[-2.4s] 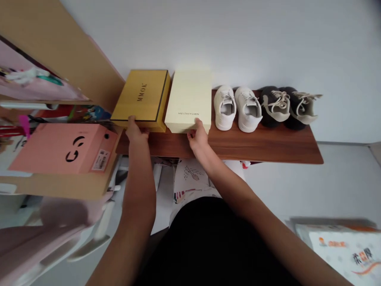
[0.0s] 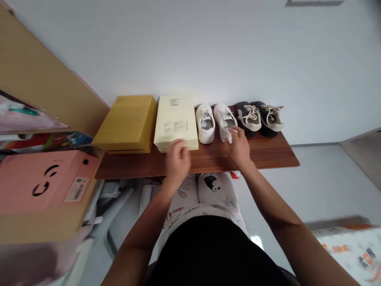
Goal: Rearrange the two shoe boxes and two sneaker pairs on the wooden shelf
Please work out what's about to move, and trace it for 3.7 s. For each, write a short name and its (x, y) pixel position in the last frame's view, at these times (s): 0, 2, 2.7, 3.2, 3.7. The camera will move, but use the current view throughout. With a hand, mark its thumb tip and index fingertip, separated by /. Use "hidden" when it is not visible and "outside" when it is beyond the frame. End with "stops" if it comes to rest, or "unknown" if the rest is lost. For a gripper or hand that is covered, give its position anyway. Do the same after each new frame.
black sneaker with beige laces: (248, 118) (255, 113) (253, 119) stops
left hand: (184, 147)/(183, 141) (263, 132)/(253, 121) unknown
right hand: (223, 141)/(223, 133) (279, 123)/(284, 125) (281, 144)/(284, 140) (244, 151)/(247, 147) (186, 150)/(197, 132)

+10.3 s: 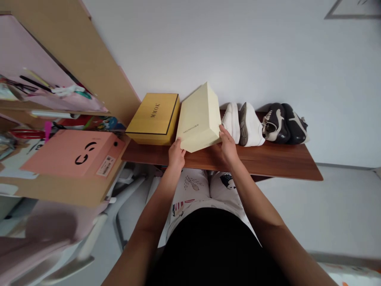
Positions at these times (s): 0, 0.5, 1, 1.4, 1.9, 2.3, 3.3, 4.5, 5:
left hand: (180, 137)/(182, 138) (179, 135)/(180, 135) (178, 134)/(178, 135) (217, 148)/(214, 140) (237, 139)/(225, 131) (240, 143)/(234, 134) (231, 143)/(233, 133) (280, 141)/(271, 130) (279, 146)/(281, 137)
right hand: (221, 132)/(219, 125) (213, 138)/(208, 136) (214, 138)/(211, 136) (263, 142)/(262, 139) (248, 140)/(252, 137) (249, 143)/(255, 134) (243, 142)/(243, 135) (288, 138)/(297, 137) (293, 145)/(295, 137)

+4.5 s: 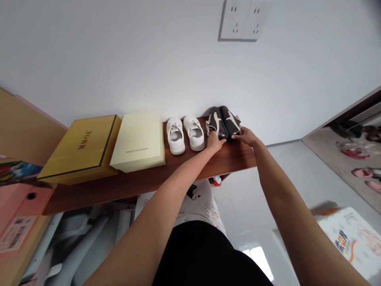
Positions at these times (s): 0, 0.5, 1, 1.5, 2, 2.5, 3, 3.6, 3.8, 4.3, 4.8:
mustard yellow shoe box: (82, 149) (82, 149) (82, 149) (82, 149) (82, 149) (82, 149) (83, 147) (77, 151) (90, 147) stops
cream shoe box: (139, 141) (139, 141) (139, 141) (139, 141) (139, 141) (139, 141) (139, 140) (143, 142) (148, 141) (141, 140) (141, 140)
left hand: (225, 141)/(216, 133) (224, 146)/(225, 138) (224, 145)/(226, 137) (225, 140)/(227, 136) (196, 174)/(199, 166) (85, 177)/(83, 181) (68, 159)/(70, 165) (94, 180)/(99, 177) (104, 180)/(106, 179) (126, 165)/(123, 159) (181, 137)/(180, 137)
right hand: (229, 137)/(237, 135) (236, 142)/(236, 135) (233, 142)/(231, 135) (232, 139)/(230, 133) (208, 158)/(207, 152) (162, 191)/(167, 188) (149, 151)/(150, 152) (131, 172)/(127, 171) (140, 171)/(138, 172) (178, 154)/(179, 147) (202, 138)/(205, 142)

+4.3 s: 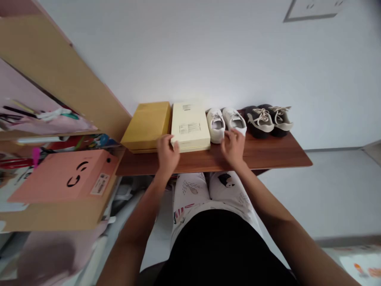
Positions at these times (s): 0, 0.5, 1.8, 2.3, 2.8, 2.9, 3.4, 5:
black sneaker with beige laces: (258, 121) (258, 121) (261, 115) (264, 116) (262, 119) stops
black sneaker with beige laces: (277, 120) (277, 120) (286, 114) (282, 114) (281, 115) stops
left hand: (178, 144)/(177, 138) (223, 126)/(221, 125) (275, 120)/(271, 120) (262, 123)/(259, 124) (274, 145)/(259, 134) (272, 151)/(257, 139) (196, 154)/(195, 154) (118, 127)/(133, 131)
right hand: (221, 141)/(222, 135) (246, 128)/(247, 132) (287, 121)/(297, 121) (290, 121)/(293, 123) (290, 121)/(296, 124) (290, 122)/(297, 126) (278, 149)/(281, 147) (155, 132)/(169, 132)

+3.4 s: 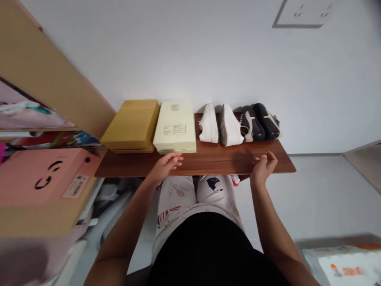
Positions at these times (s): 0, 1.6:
left hand: (179, 158)/(180, 157) (98, 125)/(117, 130)
right hand: (264, 155)/(267, 153) (139, 133)/(156, 133)

